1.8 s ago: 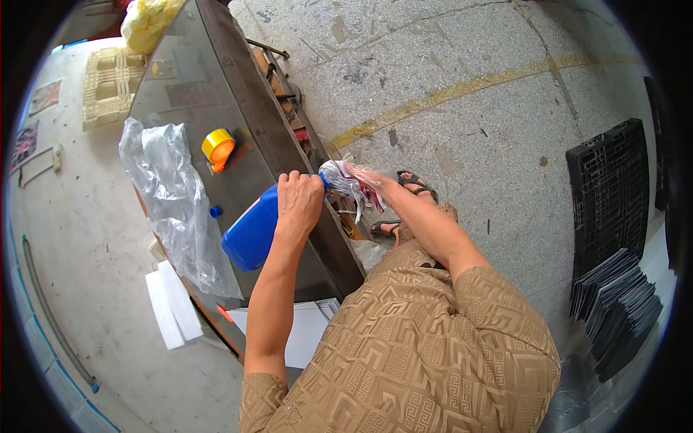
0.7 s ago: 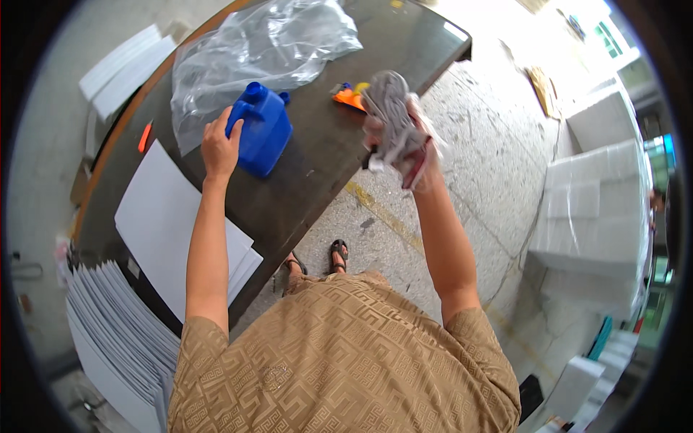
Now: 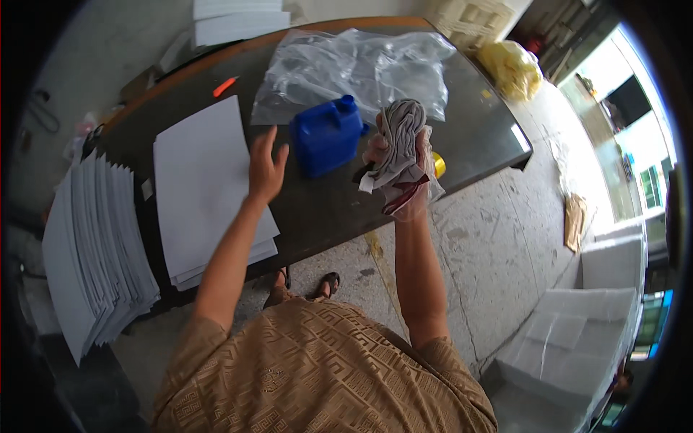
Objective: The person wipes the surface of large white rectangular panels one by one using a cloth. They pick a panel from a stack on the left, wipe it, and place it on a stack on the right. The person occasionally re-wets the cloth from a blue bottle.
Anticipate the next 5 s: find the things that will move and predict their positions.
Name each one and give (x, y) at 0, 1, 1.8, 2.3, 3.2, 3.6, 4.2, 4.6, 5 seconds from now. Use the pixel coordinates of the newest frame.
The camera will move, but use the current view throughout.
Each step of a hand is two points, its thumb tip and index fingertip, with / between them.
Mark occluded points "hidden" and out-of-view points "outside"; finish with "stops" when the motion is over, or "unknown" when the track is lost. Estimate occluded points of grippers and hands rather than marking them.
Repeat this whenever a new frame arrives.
grey and red cloth rag: (398, 149) (197, 201) (192, 247) (181, 132) (212, 193) (215, 121) (245, 180) (239, 104) (282, 244)
left hand: (289, 148)/(278, 128) (208, 275)/(198, 262) (219, 281)/(203, 269) (226, 288)/(209, 280) (220, 289)/(205, 280) (220, 296)/(207, 289) (216, 293)/(205, 286) (218, 296)/(204, 288) (198, 284)/(187, 278)
right hand: (430, 130)/(396, 112) (199, 168)/(177, 180) (196, 253)/(181, 247) (180, 137)/(176, 129) (218, 201)/(203, 192) (216, 125)/(208, 118) (249, 184)/(238, 173) (245, 111)/(237, 98) (288, 244)/(272, 231)

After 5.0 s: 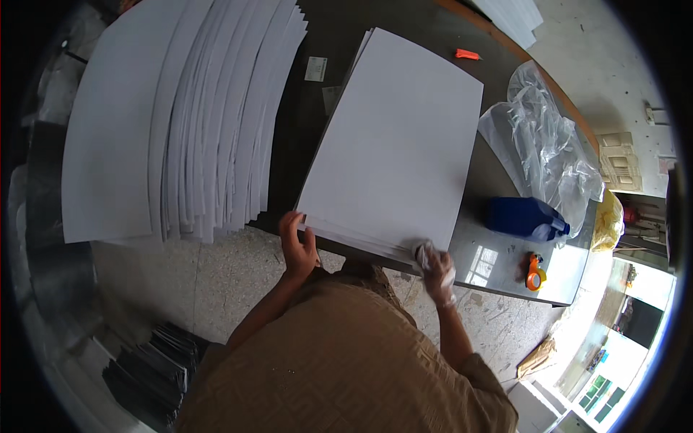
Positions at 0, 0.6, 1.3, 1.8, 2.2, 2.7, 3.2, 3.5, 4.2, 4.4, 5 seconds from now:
grey and red cloth rag: (426, 258) (406, 212) (355, 150) (363, 222) (434, 207) (475, 210) (402, 204) (375, 200) (376, 189) (344, 194) (334, 211)
large white panel: (398, 141) (396, 136) (404, 135) (400, 138) (411, 128) (373, 112) (98, 99) (133, 104) (176, 77) (155, 87) (145, 109)
left hand: (310, 229)/(302, 214) (299, 197)/(301, 189) (316, 206)/(315, 200) (312, 209)/(310, 202) (346, 215)/(348, 204) (291, 243)/(287, 220) (80, 243)/(76, 232) (88, 221)/(91, 213) (84, 113)/(90, 126) (71, 126)/(75, 138) (333, 256)/(334, 238)
right hand: (426, 259)/(430, 243) (425, 212)/(402, 203) (356, 164)/(341, 140) (368, 231)/(350, 214) (431, 218)/(442, 196) (478, 209)/(484, 188) (400, 206)/(396, 186) (376, 199)/(382, 168) (376, 199)/(379, 175) (354, 207)/(348, 185) (331, 225)/(325, 198)

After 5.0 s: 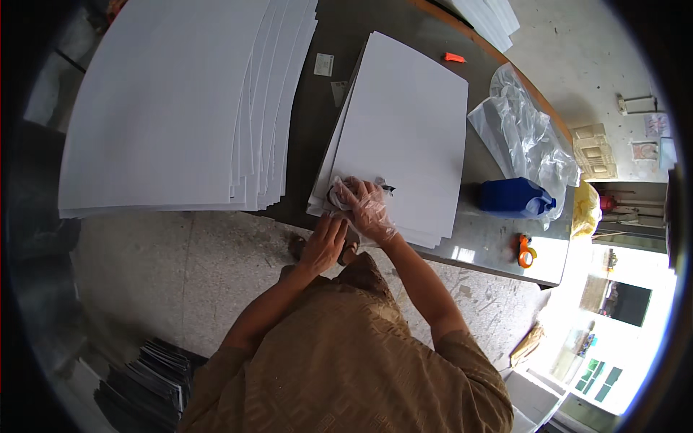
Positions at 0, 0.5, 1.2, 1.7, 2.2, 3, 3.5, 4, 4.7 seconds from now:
grey and red cloth rag: (348, 195) (357, 139) (383, 129) (393, 119) (420, 130) (448, 74) (432, 251) (449, 217) (458, 220)
large white panel: (403, 135) (403, 135) (403, 135) (403, 135) (403, 135) (403, 135) (403, 135) (401, 133) (393, 81)
left hand: (344, 242)/(346, 223) (351, 239)/(348, 221) (339, 233)/(344, 224) (341, 233)/(343, 222) (338, 232)/(340, 222) (333, 238)/(335, 228) (342, 222)/(343, 214) (329, 193)/(318, 183) (312, 195)/(314, 171)
right hand: (344, 210)/(339, 182) (355, 149)/(343, 132) (382, 140)/(376, 123) (392, 127)/(387, 113) (416, 139)/(415, 123) (447, 80)/(447, 67) (429, 253)/(438, 237) (448, 206)/(452, 201) (469, 203)/(467, 194)

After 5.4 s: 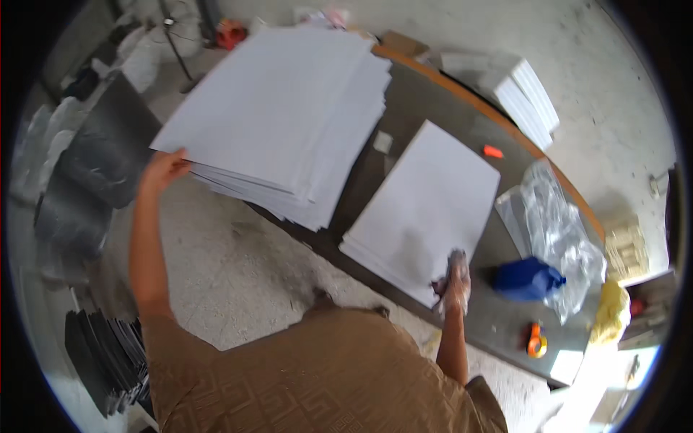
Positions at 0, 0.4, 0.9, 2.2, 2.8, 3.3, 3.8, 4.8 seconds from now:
grey and red cloth rag: (452, 275) (399, 230) (374, 236) (400, 249) (456, 177) (441, 251) (490, 178) (446, 282)
large white panel: (265, 108) (248, 95) stops
left hand: (189, 144)/(190, 152) (324, 265)/(329, 256) (369, 275)/(371, 255) (365, 276)/(362, 258) (358, 280)/(355, 262) (362, 276)/(358, 258) (355, 281)/(351, 265) (356, 237)/(352, 224)
right hand: (460, 262)/(460, 258) (397, 236)/(401, 219) (369, 245)/(366, 225) (398, 257)/(396, 239) (455, 182)/(455, 171) (437, 257)/(441, 240) (487, 183)/(489, 173) (440, 284)/(452, 275)

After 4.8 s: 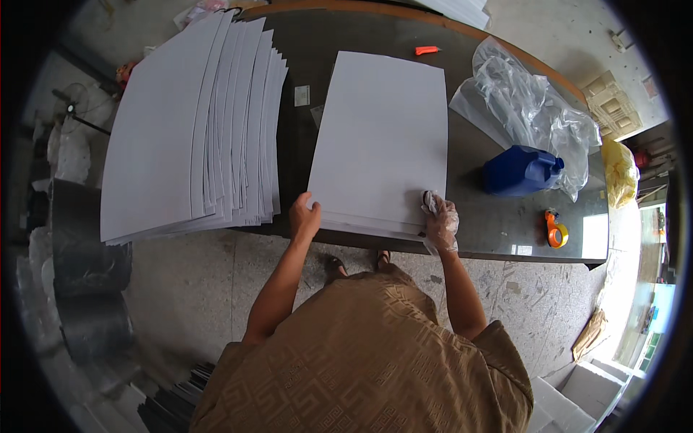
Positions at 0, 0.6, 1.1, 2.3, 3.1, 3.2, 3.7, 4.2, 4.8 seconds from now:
grey and red cloth rag: (431, 206) (432, 206) (470, 203) (360, 194) (339, 155) (347, 121) (364, 68) (368, 212) (401, 83)
large white panel: (382, 139) (379, 124) (254, 75) (164, 151) stops
left hand: (318, 202)/(309, 191) (350, 202)/(346, 192) (171, 210)/(166, 193) (297, 253)/(295, 241) (349, 242)/(340, 225) (349, 243)/(340, 228) (344, 248)/(336, 234) (339, 240)/(336, 228) (335, 247)/(331, 235)
right hand: (426, 210)/(434, 195) (432, 210)/(438, 197) (475, 185)/(479, 173) (360, 202)/(358, 183) (348, 172)/(331, 147) (356, 136)/(339, 112) (366, 77)/(359, 64) (373, 218)/(361, 203) (405, 91)/(400, 78)

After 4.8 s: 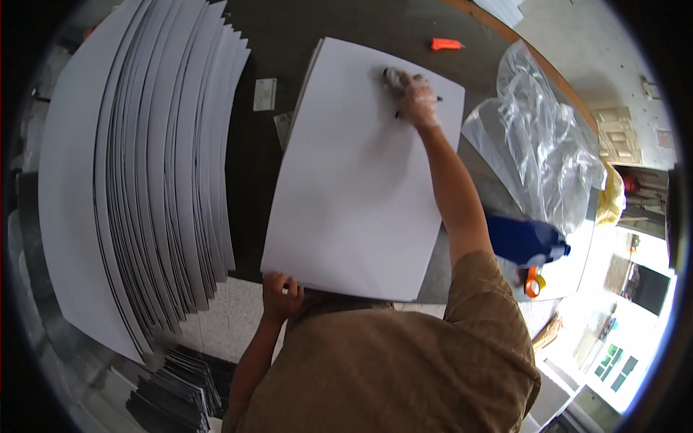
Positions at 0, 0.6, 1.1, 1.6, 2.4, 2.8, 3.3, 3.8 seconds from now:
grey and red cloth rag: (400, 83) (400, 181) (437, 121) (418, 278) (437, 258) (437, 264) (406, 267) (381, 261)
large white panel: (363, 168) (363, 168) (363, 168) (363, 167) (380, 143) (72, 204) (84, 196) (88, 230)
left hand: (299, 287)/(294, 280) (299, 285)/(293, 277) (293, 286)/(291, 278) (282, 263)/(265, 250) (337, 287)/(338, 280) (78, 339)/(72, 321) (73, 290)/(77, 281) (73, 303)/(84, 312)
right hand: (402, 95)/(399, 76) (407, 186)/(404, 168) (442, 128)/(441, 111) (415, 286)/(421, 274) (434, 253)/(445, 239) (440, 251)/(448, 232) (410, 256)/(414, 242) (376, 256)/(385, 237)

